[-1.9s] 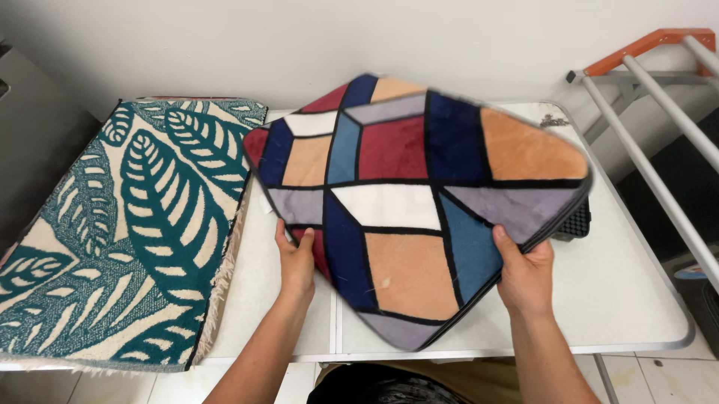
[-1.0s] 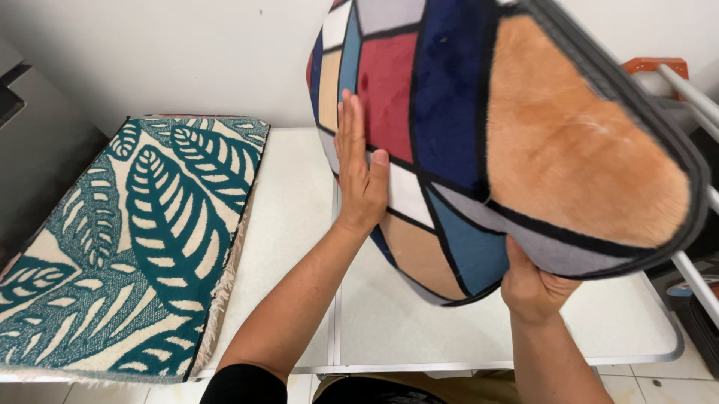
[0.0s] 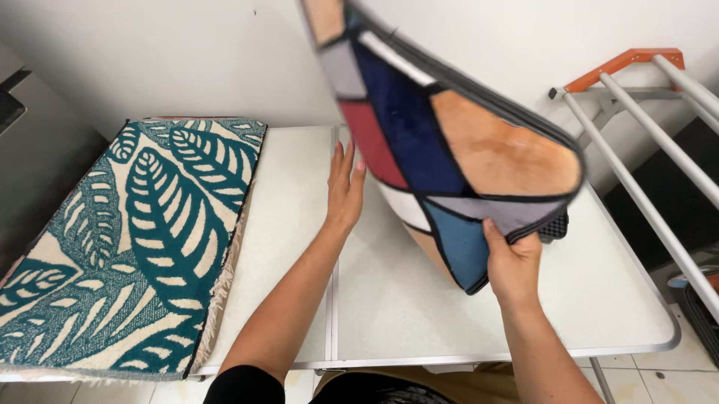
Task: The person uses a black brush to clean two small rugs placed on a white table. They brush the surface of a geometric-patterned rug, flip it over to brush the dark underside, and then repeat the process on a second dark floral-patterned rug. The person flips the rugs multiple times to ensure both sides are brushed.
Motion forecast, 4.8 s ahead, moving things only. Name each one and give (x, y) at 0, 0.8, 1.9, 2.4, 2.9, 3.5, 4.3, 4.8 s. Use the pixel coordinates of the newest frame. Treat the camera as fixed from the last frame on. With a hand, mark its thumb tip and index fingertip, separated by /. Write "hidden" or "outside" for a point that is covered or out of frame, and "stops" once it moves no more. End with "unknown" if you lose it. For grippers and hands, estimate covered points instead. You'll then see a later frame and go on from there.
geometric-patterned rug: (433, 151) (409, 162) (429, 156) (444, 167) (426, 200) (432, 158) (415, 199) (417, 167)
left hand: (362, 163)/(351, 142) (349, 184)/(332, 171) (356, 187)/(339, 191) (352, 186)/(349, 178) (378, 215)/(386, 215) (364, 178)/(379, 175) (343, 228)/(346, 225) (338, 202)/(336, 199)
right hand: (489, 222)/(490, 208) (465, 228)/(468, 209) (519, 92)/(586, 53) (497, 91)/(491, 37) (481, 165)/(476, 151) (525, 71)/(525, 39) (484, 115)/(482, 102) (509, 101)/(507, 80)

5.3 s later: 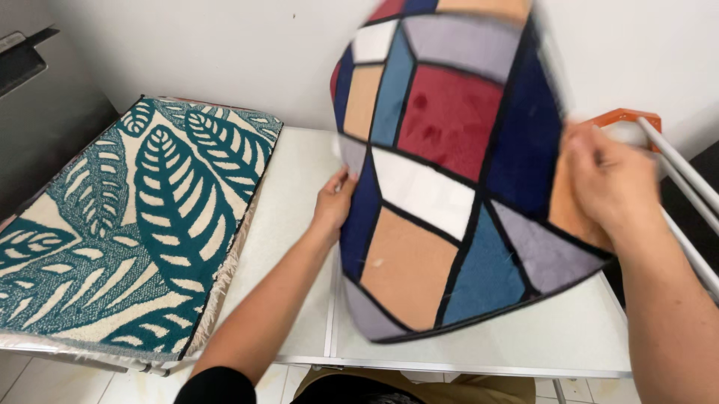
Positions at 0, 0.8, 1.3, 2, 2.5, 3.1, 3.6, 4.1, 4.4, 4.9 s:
geometric-patterned rug: (449, 174) (395, 229) (379, 242) (380, 238) (387, 238) (387, 238) (387, 238) (387, 238) (380, 234) (379, 235)
black hand brush: hidden (550, 213) (549, 209) (475, 200) (429, 232) (453, 225) (446, 243) (439, 230) (492, 217) (468, 212)
left hand: (355, 174)/(351, 168) (326, 197)/(313, 181) (320, 227)/(309, 212) (319, 219)/(309, 205) (392, 202)/(390, 181) (369, 197)/(370, 204) (485, 177)/(484, 154) (353, 171)/(351, 163) (347, 206)/(343, 185) (346, 209)/(340, 187)
right hand: (572, 147)/(571, 134) (496, 233)/(495, 215) (530, 225)/(544, 219) (481, 228)/(493, 211) (447, 263)/(448, 240) (459, 247)/(463, 232) (439, 265)/(450, 241) (442, 264)/(449, 240) (501, 235)/(509, 229) (479, 230)/(484, 217)

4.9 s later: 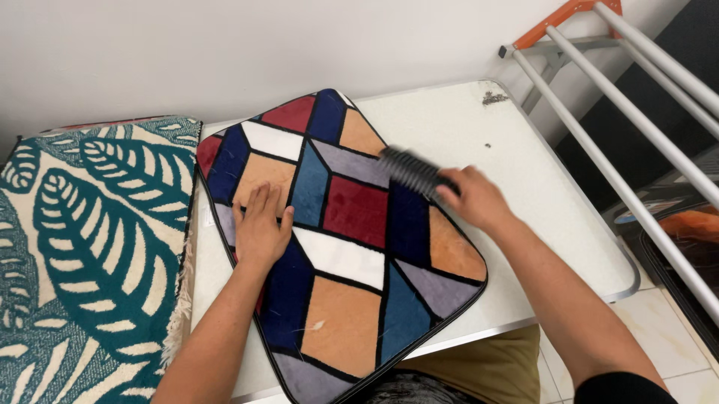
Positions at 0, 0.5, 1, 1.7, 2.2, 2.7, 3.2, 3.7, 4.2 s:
black hand brush: (419, 175) (443, 166) (437, 175) (358, 291) (368, 303) (379, 286) (405, 185) (399, 210) (416, 237)
left hand: (288, 211)/(274, 187) (289, 208)/(273, 186) (294, 208)/(275, 186) (297, 209)/(280, 188) (296, 211)/(279, 188) (294, 211)/(277, 191) (273, 202)/(276, 189) (290, 209)/(284, 192) (334, 253)/(340, 242)
right hand: (437, 191)/(439, 172) (456, 186)/(463, 167) (457, 193)/(459, 170) (389, 299)/(370, 278) (406, 312)/(385, 285) (412, 299)/(397, 275) (412, 225)/(412, 196) (425, 242)/(424, 211) (445, 255)/(440, 228)

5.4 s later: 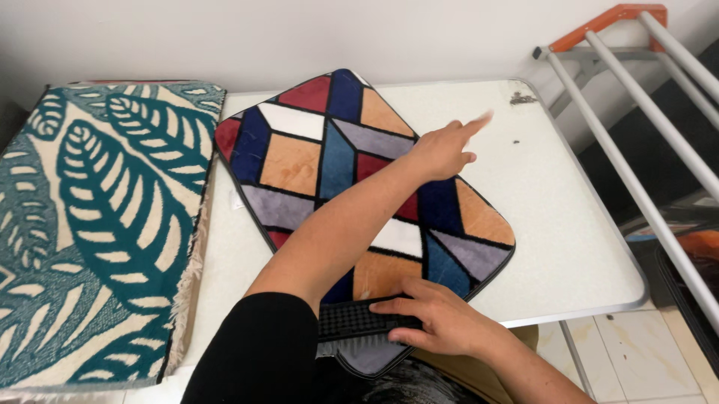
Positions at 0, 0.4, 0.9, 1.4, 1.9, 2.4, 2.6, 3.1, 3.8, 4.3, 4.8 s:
geometric-patterned rug: (359, 204) (359, 204) (348, 211) (349, 211) (349, 208) (345, 204) (346, 199) (346, 201) (347, 201) (349, 197) (352, 196)
black hand brush: (359, 322) (352, 315) (480, 154) (457, 154) (466, 143) (380, 259) (433, 190) (413, 205) (376, 274) (378, 303) (417, 257)
left hand: (478, 150)/(469, 141) (388, 153)/(384, 127) (340, 187)/(337, 157) (343, 189)/(337, 157) (341, 184)/(336, 153) (339, 173)/(331, 143) (342, 169)/(329, 142) stops
right hand: (390, 340)/(374, 309) (389, 333)/(374, 301) (499, 180)/(498, 162) (481, 161)/(484, 147) (483, 158)/(483, 143) (426, 268)/(408, 246) (456, 205)/(455, 185) (439, 222)/(436, 201) (418, 281)/(398, 262) (419, 317)/(400, 291) (455, 277)/(440, 252)

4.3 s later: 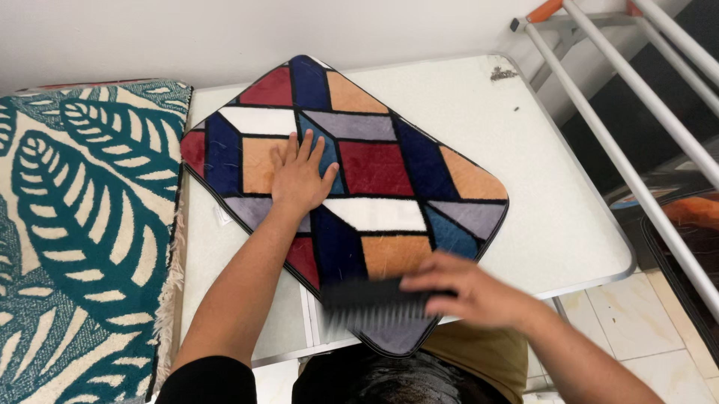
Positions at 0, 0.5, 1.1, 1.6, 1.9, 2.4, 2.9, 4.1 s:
geometric-patterned rug: (345, 195) (347, 195) (360, 204) (392, 226) (394, 233) (385, 221) (383, 219) (390, 221)
black hand brush: (384, 302) (421, 252) (480, 196) (452, 161) (390, 259) (345, 181) (339, 104) (428, 160)
left hand: (335, 166)/(320, 139) (337, 165)/(321, 136) (348, 174)/(332, 146) (338, 210)/(348, 189) (298, 199)/(284, 168) (295, 202)/(260, 173) (304, 198)/(261, 175) (334, 203)/(324, 177)
right hand: (428, 314)/(406, 288) (462, 270)/(444, 245) (510, 218)/(509, 192) (467, 191)/(468, 169) (426, 260)/(408, 244) (370, 174)/(358, 161) (359, 115)/(359, 98) (455, 169)/(452, 150)

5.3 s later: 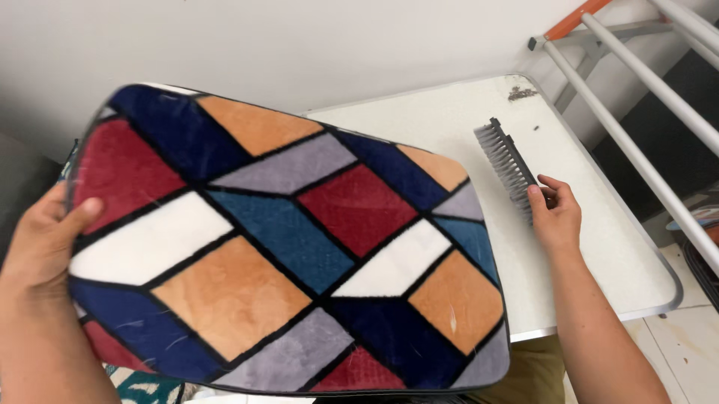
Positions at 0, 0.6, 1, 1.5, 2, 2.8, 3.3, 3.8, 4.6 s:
geometric-patterned rug: (292, 247) (306, 216) (342, 231) (330, 225) (325, 227) (305, 259) (266, 257) (267, 245) (265, 242)
black hand brush: (511, 166) (495, 170) (493, 174) (480, 182) (413, 204) (326, 231) (411, 155) (320, 246) (323, 224)
left hand: (101, 206)/(101, 183) (225, 293)/(205, 288) (299, 319)/(314, 322) (347, 319)/(375, 335) (341, 329)/(375, 347) (273, 373)/outside (171, 362)/(181, 371) (312, 293)/(267, 250) (325, 302)/(290, 263)
right hand: (531, 189)/(540, 179) (516, 194)/(522, 183) (517, 196)/(521, 187) (505, 205)/(503, 188) (439, 226)/(434, 204) (371, 244)/(357, 221) (428, 185)/(441, 162) (360, 269)/(345, 245) (366, 242)/(355, 221)

